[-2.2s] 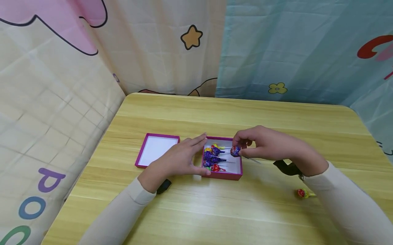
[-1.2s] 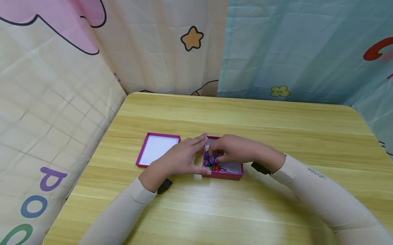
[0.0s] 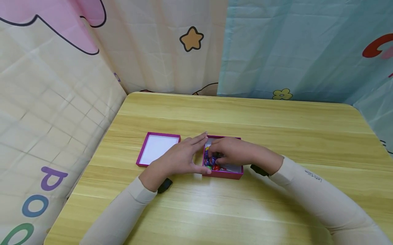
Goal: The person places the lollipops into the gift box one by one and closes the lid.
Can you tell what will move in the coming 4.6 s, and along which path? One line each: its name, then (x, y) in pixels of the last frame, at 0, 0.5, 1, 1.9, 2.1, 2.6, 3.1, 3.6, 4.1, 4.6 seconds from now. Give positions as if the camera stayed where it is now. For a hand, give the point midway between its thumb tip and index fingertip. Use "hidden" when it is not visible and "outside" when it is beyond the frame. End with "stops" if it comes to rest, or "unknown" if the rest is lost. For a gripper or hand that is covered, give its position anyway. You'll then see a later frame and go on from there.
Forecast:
yellow and red lollipop: (303, 194) (303, 194) (303, 194) (303, 194) (303, 194) (306, 191) (303, 187) (297, 177) (285, 168) (275, 162)
right hand: (212, 163) (219, 157) (247, 159) (296, 182) (299, 186) (304, 192) (302, 189) (297, 180) (285, 171) (276, 165)

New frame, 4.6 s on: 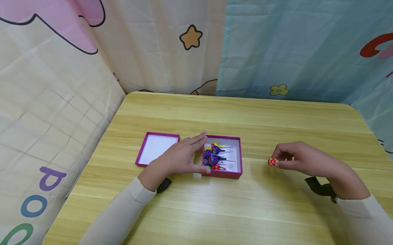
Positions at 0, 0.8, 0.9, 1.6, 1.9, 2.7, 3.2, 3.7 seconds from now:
yellow and red lollipop: (273, 162) (250, 145) (245, 142) (220, 137) (216, 138) (210, 142) stops
right hand: (274, 166) (251, 148) (245, 146) (220, 140) (215, 140) (209, 143) stops

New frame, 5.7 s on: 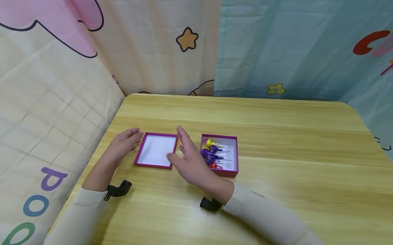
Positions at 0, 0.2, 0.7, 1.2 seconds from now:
left hand: (139, 130) (139, 135) (143, 142) (143, 135)
right hand: (171, 138) (166, 144) (166, 149) (170, 141)

